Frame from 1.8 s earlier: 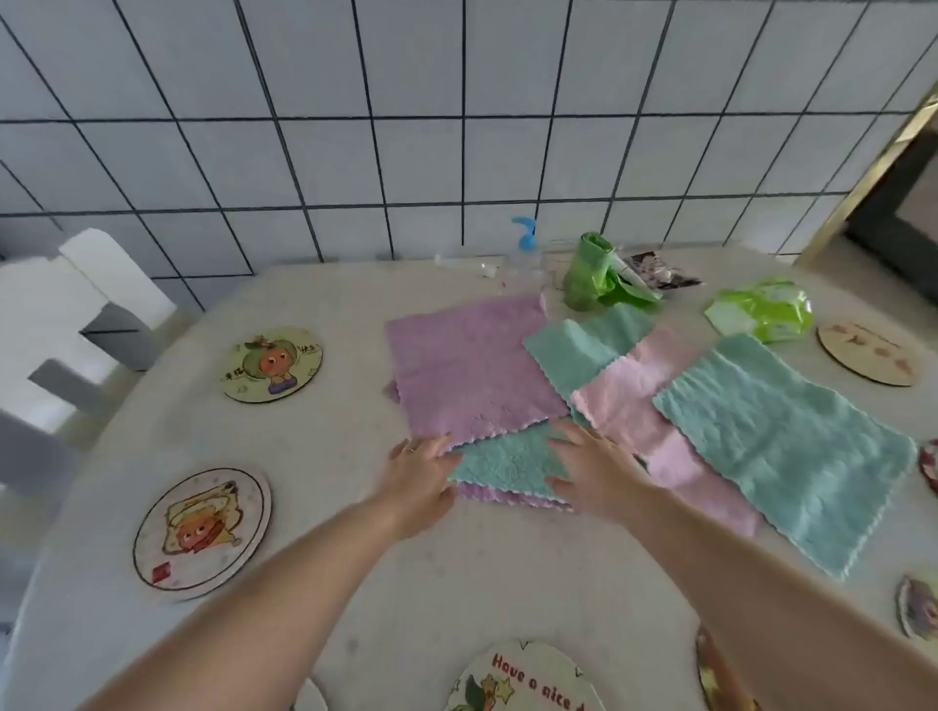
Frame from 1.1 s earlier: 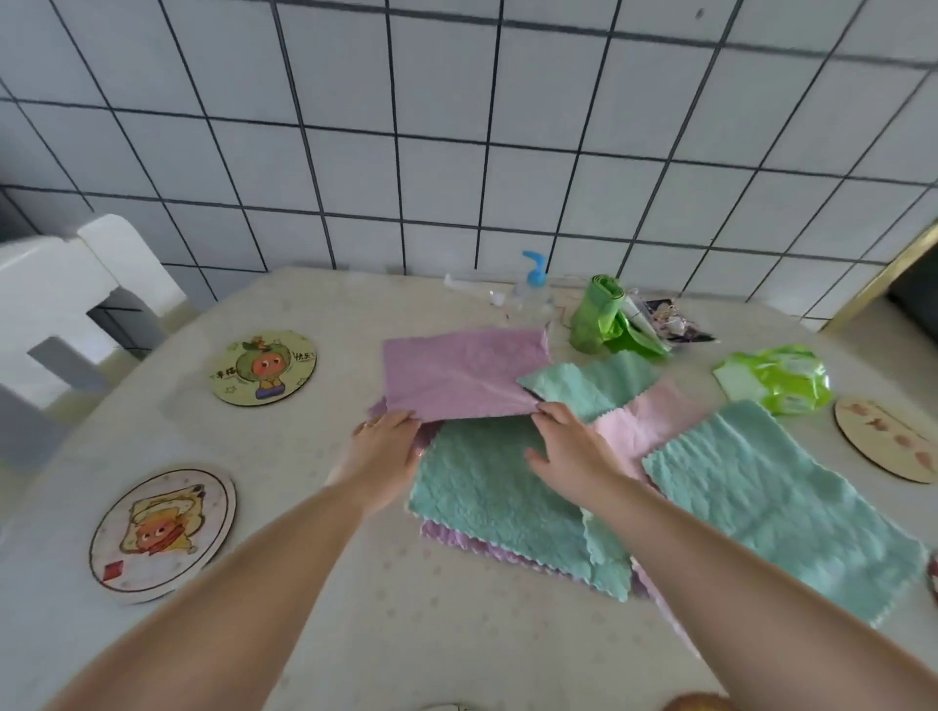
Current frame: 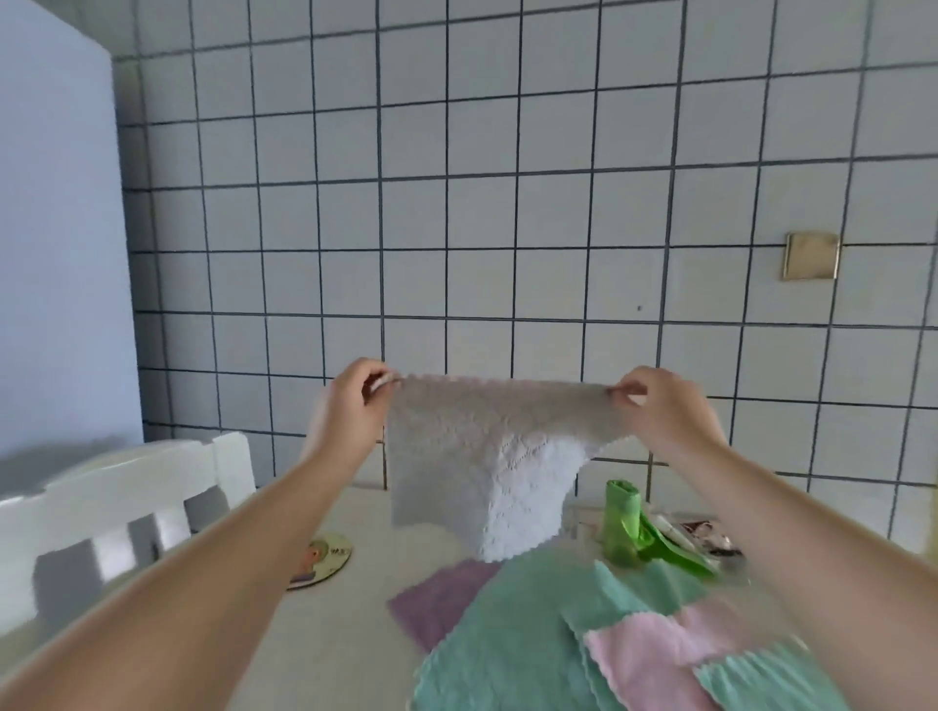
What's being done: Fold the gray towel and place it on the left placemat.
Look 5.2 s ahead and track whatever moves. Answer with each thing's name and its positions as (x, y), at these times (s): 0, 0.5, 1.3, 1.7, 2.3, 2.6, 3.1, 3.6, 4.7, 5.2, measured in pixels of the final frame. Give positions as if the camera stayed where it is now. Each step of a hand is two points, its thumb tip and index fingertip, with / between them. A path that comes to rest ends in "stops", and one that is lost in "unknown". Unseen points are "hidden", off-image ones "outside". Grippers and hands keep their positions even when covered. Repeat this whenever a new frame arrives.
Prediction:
gray and purple towel: (491, 454) outside outside outside outside outside outside outside outside outside
left hand: (395, 381)/(397, 381) outside outside outside outside outside outside outside outside outside
right hand: (614, 385)/(611, 388) outside outside outside outside outside outside outside outside outside

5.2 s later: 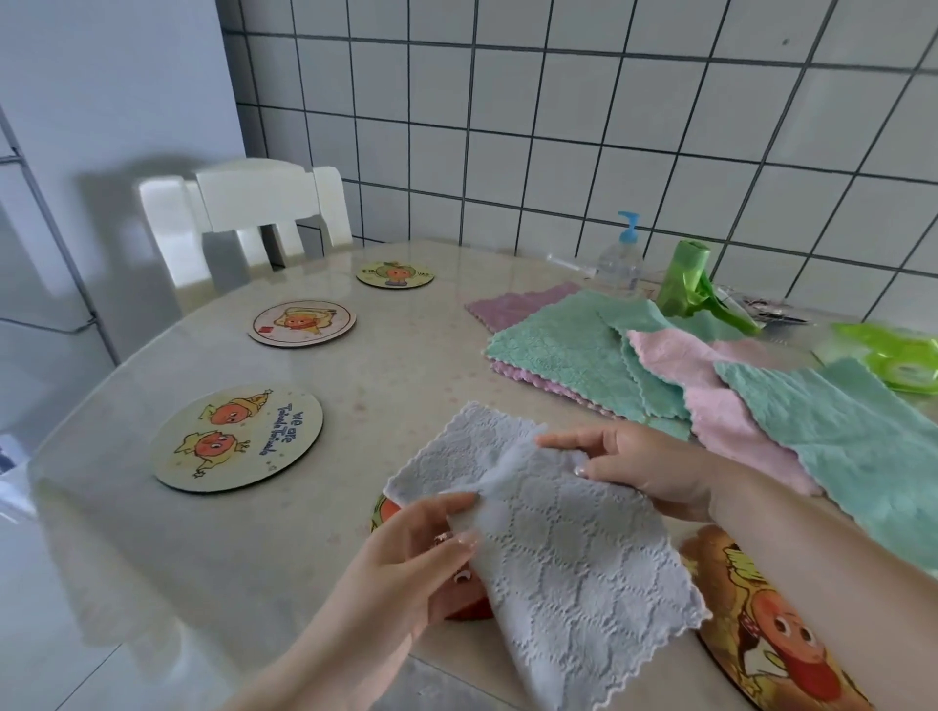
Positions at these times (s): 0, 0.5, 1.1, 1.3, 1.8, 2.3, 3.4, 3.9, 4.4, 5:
gray and purple towel: (542, 528) (503, 525) (514, 538) (515, 536) (506, 497) (505, 486) (494, 473) (499, 479) (498, 478) (499, 453)
left hand: (490, 547)/(489, 511) (446, 502)/(447, 426) (434, 567)/(488, 514) (459, 601)/(505, 546) (453, 532)/(474, 520) (463, 467)/(458, 397) (493, 467)/(493, 423) (469, 481)/(444, 416) (445, 465)/(452, 430) (439, 457)/(464, 406)
right hand: (574, 477)/(532, 449) (555, 490)/(541, 443) (607, 556)/(554, 533) (589, 564)/(532, 555) (567, 528)/(556, 530) (540, 463)/(560, 401) (495, 465)/(494, 428) (538, 479)/(552, 430) (547, 479)/(559, 425) (534, 478)/(546, 422)

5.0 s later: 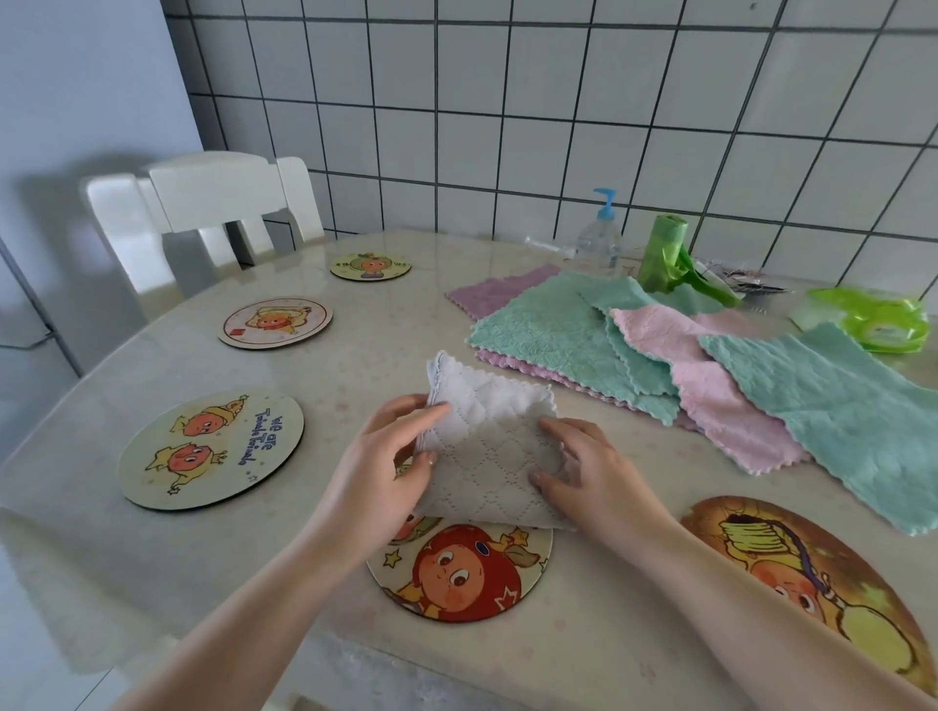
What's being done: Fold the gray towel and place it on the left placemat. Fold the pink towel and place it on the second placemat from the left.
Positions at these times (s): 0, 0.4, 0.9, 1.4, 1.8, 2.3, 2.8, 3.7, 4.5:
gray and purple towel: (490, 444) (456, 366) (389, 298) (376, 266) (374, 276) (378, 270) (370, 266) stops
pink and green towel: (838, 410) (838, 410) (838, 410) (838, 410) (838, 410) (838, 410) (838, 410) (838, 410) (880, 378)
left hand: (428, 453)/(450, 399) (402, 367)/(418, 320) (334, 274)/(356, 249) (333, 251)/(351, 238) (338, 261)/(349, 246) (364, 266)/(363, 264) (380, 229)/(386, 232) (725, 390)/(734, 382) (801, 415)/(758, 403)
right hand: (527, 467)/(535, 409) (498, 379)/(508, 328) (420, 302)/(427, 269) (393, 265)/(401, 243) (390, 275)/(403, 256) (370, 259)/(390, 262) (397, 249)/(408, 218) (782, 425)/(769, 395) (861, 415)/(839, 390)

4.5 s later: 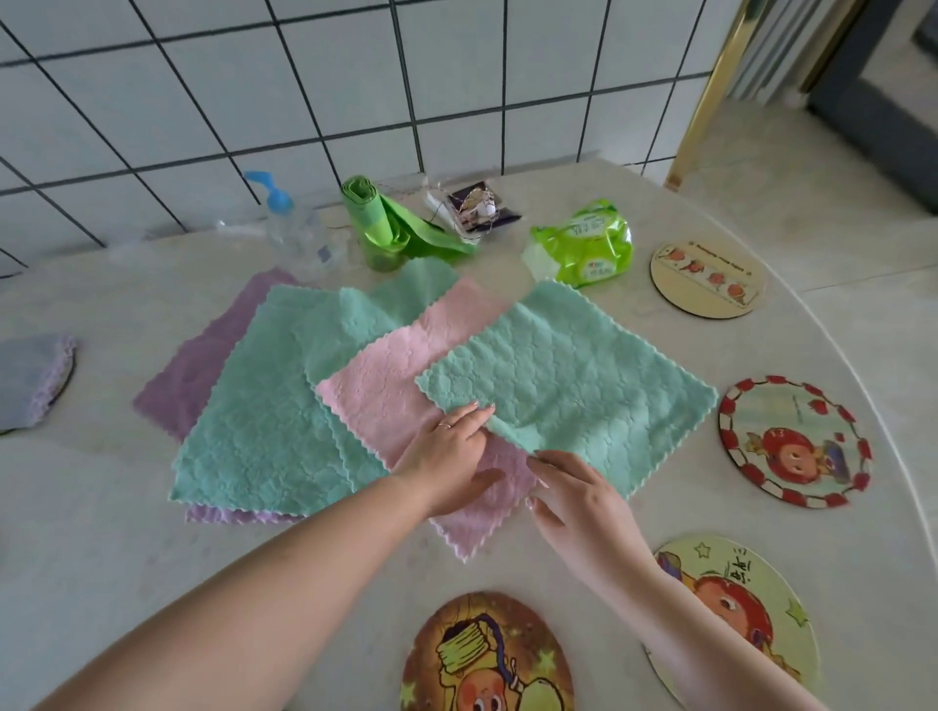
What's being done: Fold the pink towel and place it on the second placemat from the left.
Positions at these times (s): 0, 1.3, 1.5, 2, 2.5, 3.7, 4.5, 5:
pink and green towel: (569, 384) (214, 381) (227, 393) (326, 584) (333, 588) (324, 606) (336, 599) (326, 604)
left hand: (504, 466)/(481, 436) outside outside outside (15, 702)/(32, 700) (97, 664)/(112, 601) outside/(58, 637) outside
right hand: (532, 491)/(521, 449) outside outside (265, 667)/(273, 684) (282, 616)/(274, 625) (200, 629)/(190, 585) (252, 633)/(300, 553) (176, 585)/(173, 573)

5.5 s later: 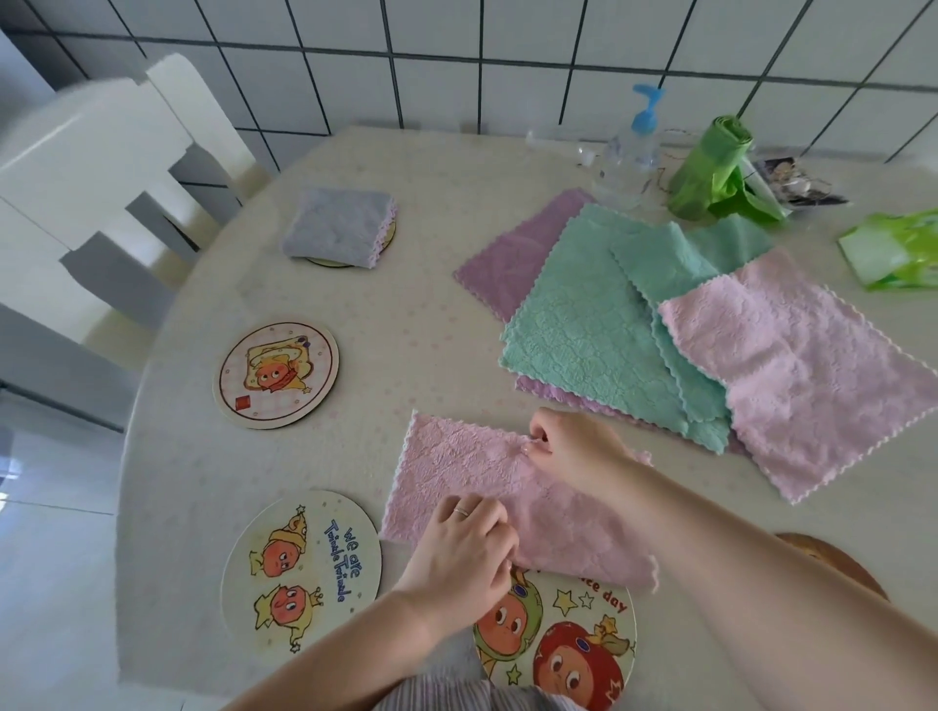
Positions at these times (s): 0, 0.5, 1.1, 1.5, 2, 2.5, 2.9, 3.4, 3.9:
pink and green towel: (520, 498) (517, 498) (541, 525) (536, 564) (527, 544) (519, 488) (513, 479) stops
left hand: (504, 558)/(504, 564) (462, 541)/(469, 509) (493, 567)/(498, 555) (470, 621)/(494, 572) (485, 581)/(502, 541) (477, 492)/(485, 487) (470, 477)/(455, 446) (467, 478)/(464, 422) (476, 470)/(464, 415)
right hand: (529, 439)/(532, 436) (562, 489)/(571, 474) (594, 528)/(573, 506) (595, 574)/(565, 571) (617, 590)/(574, 547) (562, 487)/(570, 515) (547, 475)/(567, 421) (563, 440)/(563, 444) (563, 434)/(568, 438)

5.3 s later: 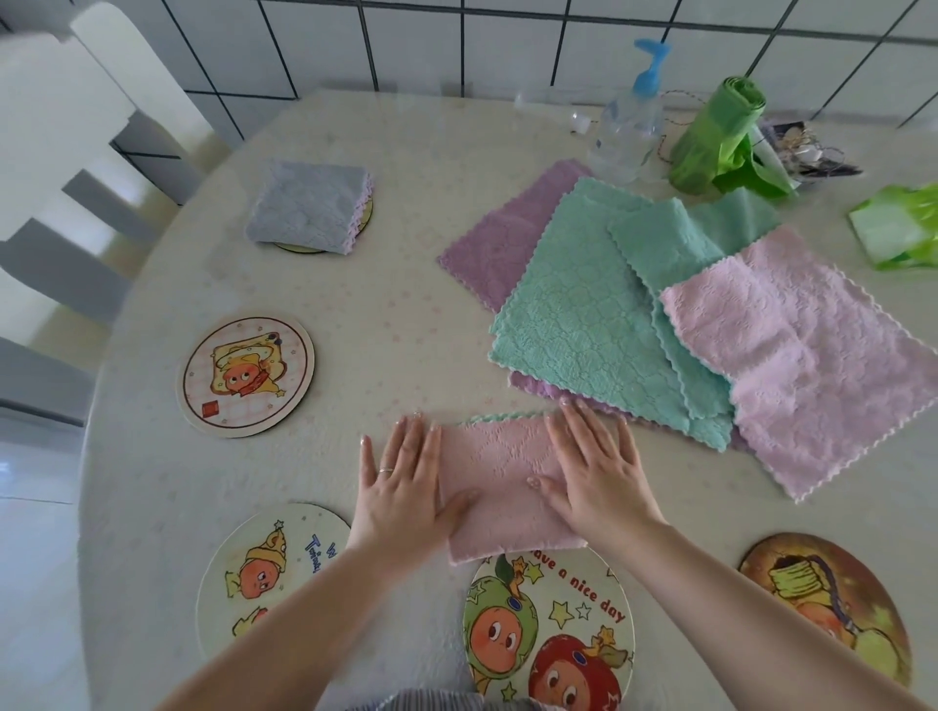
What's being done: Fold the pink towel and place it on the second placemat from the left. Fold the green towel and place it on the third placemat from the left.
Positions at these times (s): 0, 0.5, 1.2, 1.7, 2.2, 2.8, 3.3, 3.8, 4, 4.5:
pink and green towel: (503, 485) (502, 486) (266, 378) (263, 373) (273, 369) (250, 370) stops
creased pink and green towel: (800, 356) (800, 356) (800, 356) (800, 356) (800, 356) (800, 356) (800, 356) (800, 356) (803, 350) (824, 313)
left hand: (472, 485)/(430, 418) (453, 481)/(430, 439) (201, 362)/(180, 339) (193, 356)/(178, 330) (248, 382)/(232, 340) (459, 407)/(461, 381) (721, 476)/(720, 432) (781, 526)/(766, 473) (773, 505)/(783, 452) (788, 391)/(765, 353)
right hand: (532, 467)/(558, 413) (536, 469)/(550, 446) (291, 385)/(295, 384) (293, 372)/(279, 357) (296, 417)/(273, 366) (509, 434)/(495, 380) (776, 536)/(762, 474) (806, 537)/(782, 475) (816, 516)/(797, 454) outside

